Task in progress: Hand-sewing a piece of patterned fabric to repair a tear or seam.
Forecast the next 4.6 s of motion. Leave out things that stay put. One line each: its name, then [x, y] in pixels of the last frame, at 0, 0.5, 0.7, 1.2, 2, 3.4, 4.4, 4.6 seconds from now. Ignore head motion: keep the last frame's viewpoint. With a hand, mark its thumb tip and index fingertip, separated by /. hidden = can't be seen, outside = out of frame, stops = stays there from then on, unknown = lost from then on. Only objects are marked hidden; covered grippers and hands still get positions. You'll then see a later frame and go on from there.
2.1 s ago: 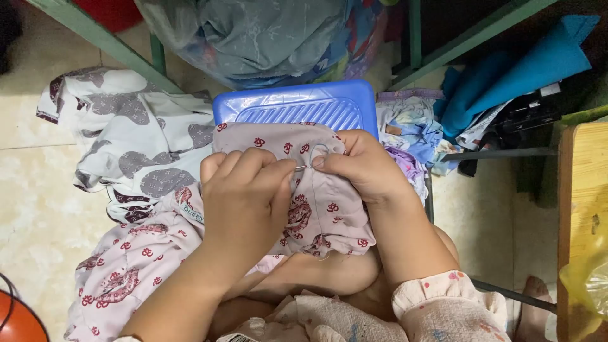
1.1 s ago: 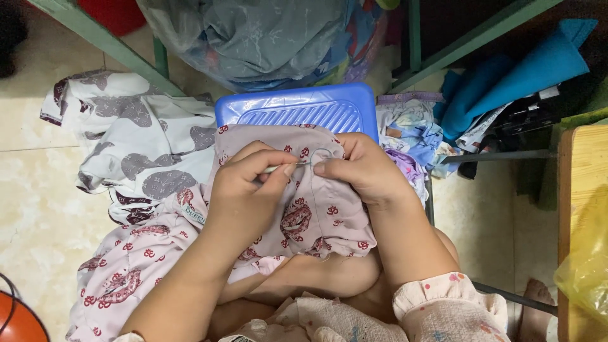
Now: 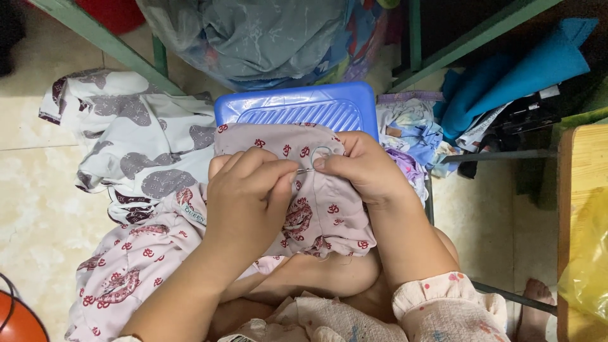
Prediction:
seam ripper with pale handle: [297, 171] [282, 170] [283, 170] [231, 145] [298, 171] [298, 170] [283, 169] [280, 169]
left hand: [291, 169]/[300, 170] [291, 168]/[299, 166] [290, 165]/[298, 163] [242, 137]/[253, 128] [289, 172]/[299, 169] [292, 168]/[299, 168] [290, 166]/[299, 164] [289, 163]/[297, 161]

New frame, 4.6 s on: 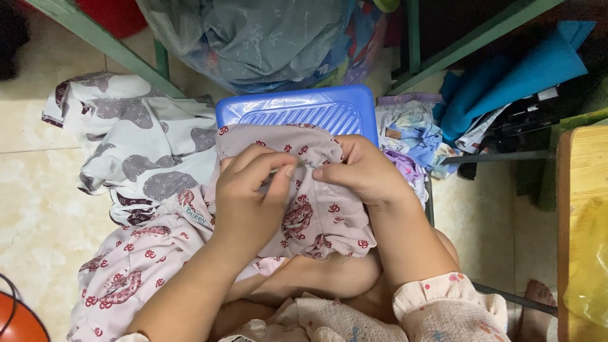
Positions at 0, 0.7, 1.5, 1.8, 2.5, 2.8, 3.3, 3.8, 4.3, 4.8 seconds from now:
seam ripper with pale handle: [281, 169] [285, 187] [279, 168] [289, 183] [285, 181] [276, 181] [298, 171] stops
left hand: [290, 163]/[298, 161] [302, 173]/[311, 169] [298, 169]/[297, 155] [303, 175]/[309, 174] [298, 176]/[303, 161] [292, 166]/[299, 170] [299, 172]/[298, 165] [294, 169]/[295, 166] [294, 170]/[295, 167] [297, 169]/[301, 170]
right hand: [317, 176]/[315, 167] [315, 181]/[320, 176] [315, 178]/[321, 176] [311, 183]/[318, 179] [310, 181]/[320, 180] [313, 185]/[323, 182] [320, 162]/[323, 164] stops

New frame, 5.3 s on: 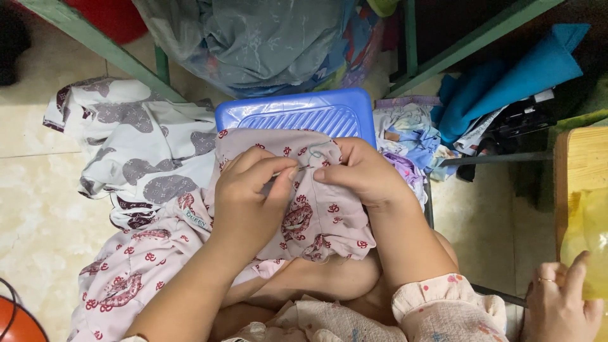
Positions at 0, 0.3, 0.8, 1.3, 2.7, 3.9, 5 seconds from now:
left hand: [291, 166]/[297, 163] [290, 171]/[289, 167] [293, 173]/[292, 167] [293, 173]/[292, 167] [287, 169]/[299, 166] [292, 171]/[297, 169] [256, 151]/[263, 144]

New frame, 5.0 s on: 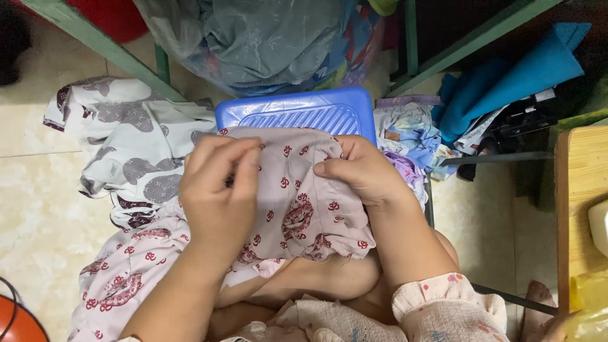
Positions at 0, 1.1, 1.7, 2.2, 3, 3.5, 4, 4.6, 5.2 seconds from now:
seam ripper with pale handle: hidden [298, 172] [276, 170] [284, 172] [297, 174] [291, 176] [298, 173] stops
left hand: [255, 149]/[262, 142] [293, 170]/[298, 169] [290, 168]/[299, 166] [285, 172]/[291, 167] [294, 172]/[296, 170] [296, 173]/[302, 170] [294, 171]/[297, 171] stops

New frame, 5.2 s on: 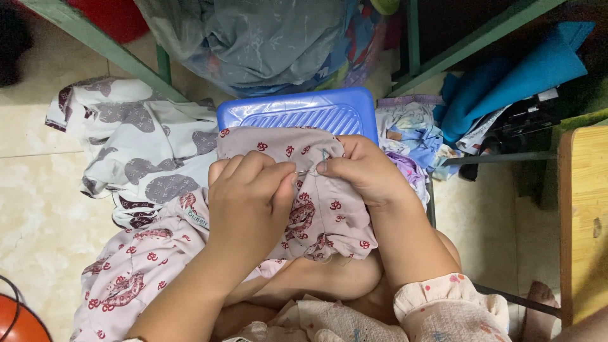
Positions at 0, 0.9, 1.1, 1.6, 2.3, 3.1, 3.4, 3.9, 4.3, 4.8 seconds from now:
seam ripper with pale handle: [298, 172] [283, 174] [285, 175] [285, 169] [268, 161] [283, 168] [283, 166] [301, 171] stops
left hand: [294, 170]/[297, 168] [294, 176]/[302, 172] [297, 176]/[306, 172] [293, 168]/[304, 165] [288, 163]/[289, 146] [296, 164]/[298, 166] [289, 164]/[291, 157] stops
right hand: [324, 171]/[323, 165] [325, 177]/[324, 170] [321, 177]/[320, 170] [319, 175]/[318, 167] [318, 176]/[321, 174] [310, 184]/[316, 181] [319, 169]/[317, 162] [324, 158]/[321, 156] stops

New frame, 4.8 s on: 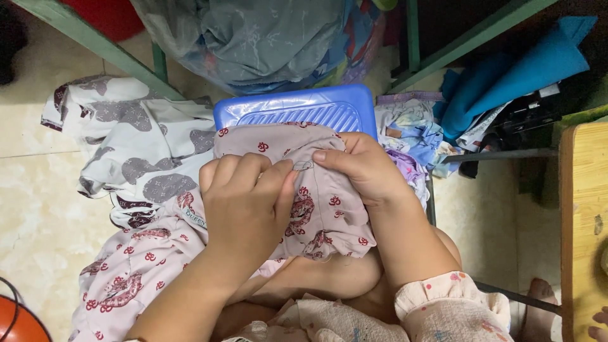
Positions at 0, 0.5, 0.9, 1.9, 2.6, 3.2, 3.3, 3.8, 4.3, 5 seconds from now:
seam ripper with pale handle: [296, 169] [298, 169] [295, 168] [283, 167] [254, 168] [294, 171] stops
left hand: [295, 170]/[291, 162] [297, 169]/[292, 165] [293, 168]/[291, 166] [296, 161]/[294, 161] [275, 158]/[284, 154] [289, 170]/[296, 163] stops
right hand: [321, 157]/[320, 157] [320, 158]/[319, 158] [319, 158]/[319, 159] [319, 169]/[316, 162] [314, 179]/[314, 174] [318, 168]/[316, 164] [318, 167]/[315, 162] [320, 162]/[320, 161] stops

